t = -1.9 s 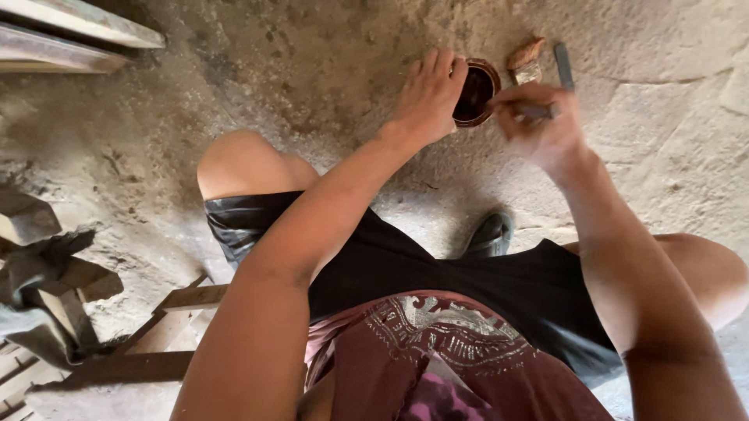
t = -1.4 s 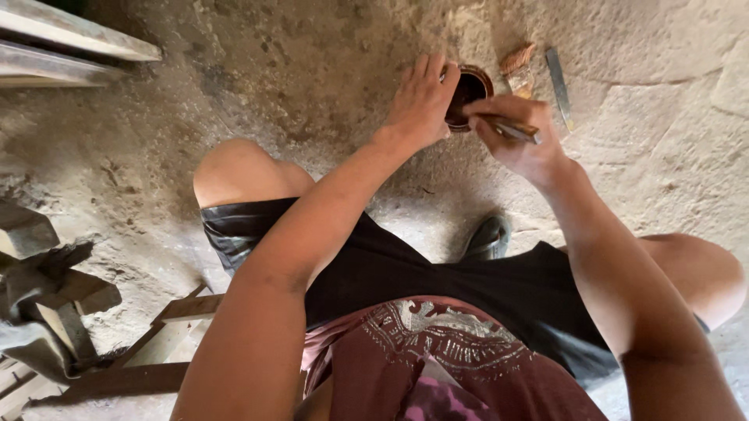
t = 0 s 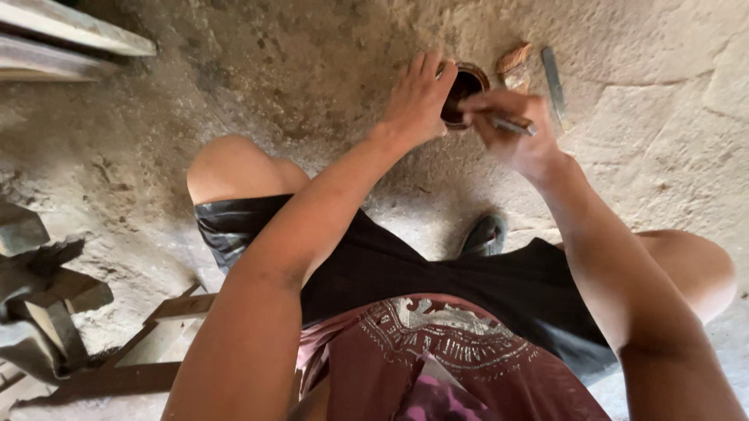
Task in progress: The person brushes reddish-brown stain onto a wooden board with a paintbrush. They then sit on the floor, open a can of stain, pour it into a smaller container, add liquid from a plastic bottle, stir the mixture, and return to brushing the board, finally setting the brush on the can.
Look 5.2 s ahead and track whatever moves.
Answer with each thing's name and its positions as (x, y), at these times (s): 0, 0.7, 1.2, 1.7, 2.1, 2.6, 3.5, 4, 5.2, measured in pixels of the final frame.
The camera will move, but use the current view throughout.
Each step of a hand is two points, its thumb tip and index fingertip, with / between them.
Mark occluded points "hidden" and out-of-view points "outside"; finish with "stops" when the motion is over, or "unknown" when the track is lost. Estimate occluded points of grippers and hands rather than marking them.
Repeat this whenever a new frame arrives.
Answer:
long flat stirring stick: (501, 119) (518, 106) (511, 113) (498, 120) (500, 117) (492, 122) (498, 119) (504, 109) (491, 113)
right hand: (472, 95)/(468, 99) (485, 85)/(500, 76) (461, 100)/(461, 102) (470, 93)/(466, 93) (463, 103)/(460, 109) (465, 98)/(460, 100) (456, 102)/(454, 100) (478, 89)/(491, 79) (457, 101)/(454, 98)

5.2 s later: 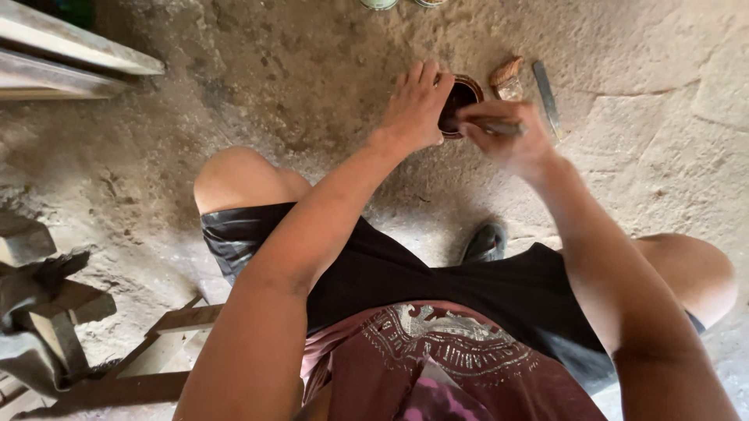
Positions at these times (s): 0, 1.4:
long flat stirring stick: (491, 125) (588, 80)
left hand: (441, 137)/(452, 74) (452, 126)/(451, 35)
right hand: (458, 114)/(454, 111) (581, 80)/(589, 72)

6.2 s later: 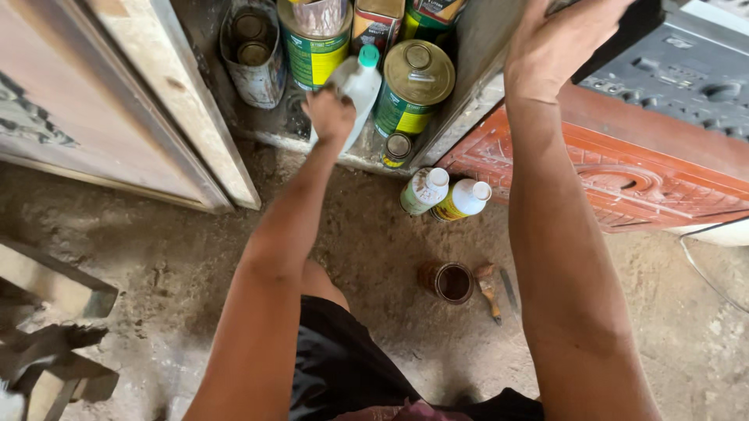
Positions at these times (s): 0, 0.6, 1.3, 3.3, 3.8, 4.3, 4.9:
translucent white plastic jug: (349, 99) (468, 215) (587, 327) (536, 348) (541, 351) (545, 350) (548, 350)
green jug cap: (369, 55) (529, 159) (559, 275) hidden hidden (480, 263) (480, 267)
left hand: (345, 88)/(338, 85) (507, 261)/(528, 215) (548, 293)/(590, 288) unknown
right hand: outside (518, 217)/(499, 213) (621, 330)/(615, 318) (491, 318)/(495, 322) (497, 318)/(500, 321) stops

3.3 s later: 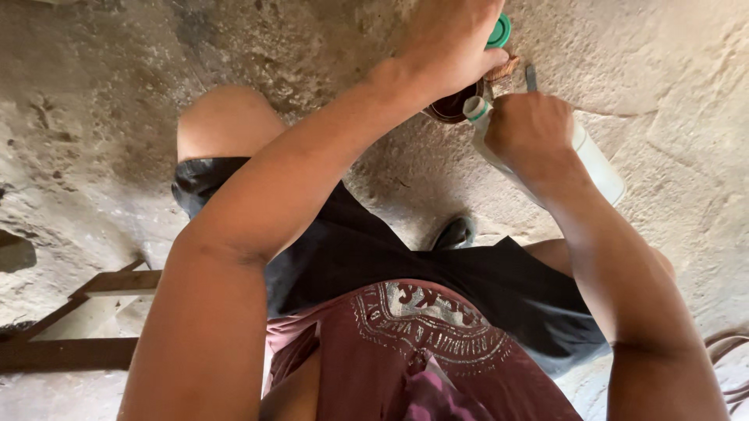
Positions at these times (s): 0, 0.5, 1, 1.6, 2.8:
translucent white plastic jug: (552, 158) (558, 161) (565, 159) (569, 158) (553, 138)
green jug cap: hidden hidden (493, 33) (492, 41) (497, 61)
right hand: (498, 122)/(503, 127) (507, 122)/(511, 125) (506, 122)/(512, 124) (507, 121)/(513, 122) (555, 99)/(559, 91)

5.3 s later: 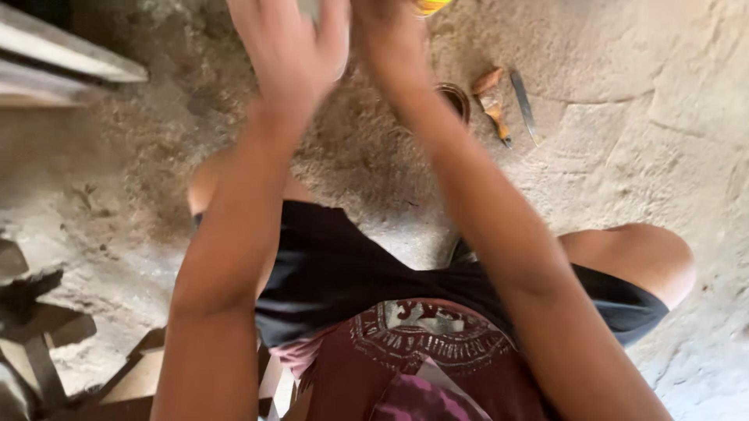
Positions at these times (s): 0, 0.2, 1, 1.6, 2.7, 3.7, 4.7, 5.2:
orange can of stain: (451, 105) (451, 105) (449, 115) (478, 92) hidden outside outside outside
yellow-handled paintbrush: (491, 106) (491, 106) (497, 104) (526, 93) outside outside outside outside

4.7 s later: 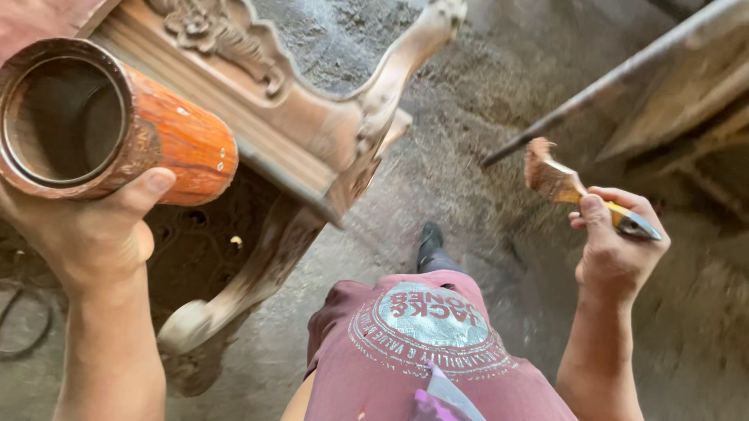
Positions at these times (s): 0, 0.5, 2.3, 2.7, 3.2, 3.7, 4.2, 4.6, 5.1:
orange can of stain: (117, 129) (189, 17) outside outside outside outside outside outside outside
yellow-handled paintbrush: (583, 196) outside outside outside outside outside outside outside outside
left hand: (163, 180)/(65, 121) (236, 51)/(136, 10) outside outside outside outside outside outside outside
right hand: (590, 195)/(595, 191) outside outside outside outside outside outside outside outside

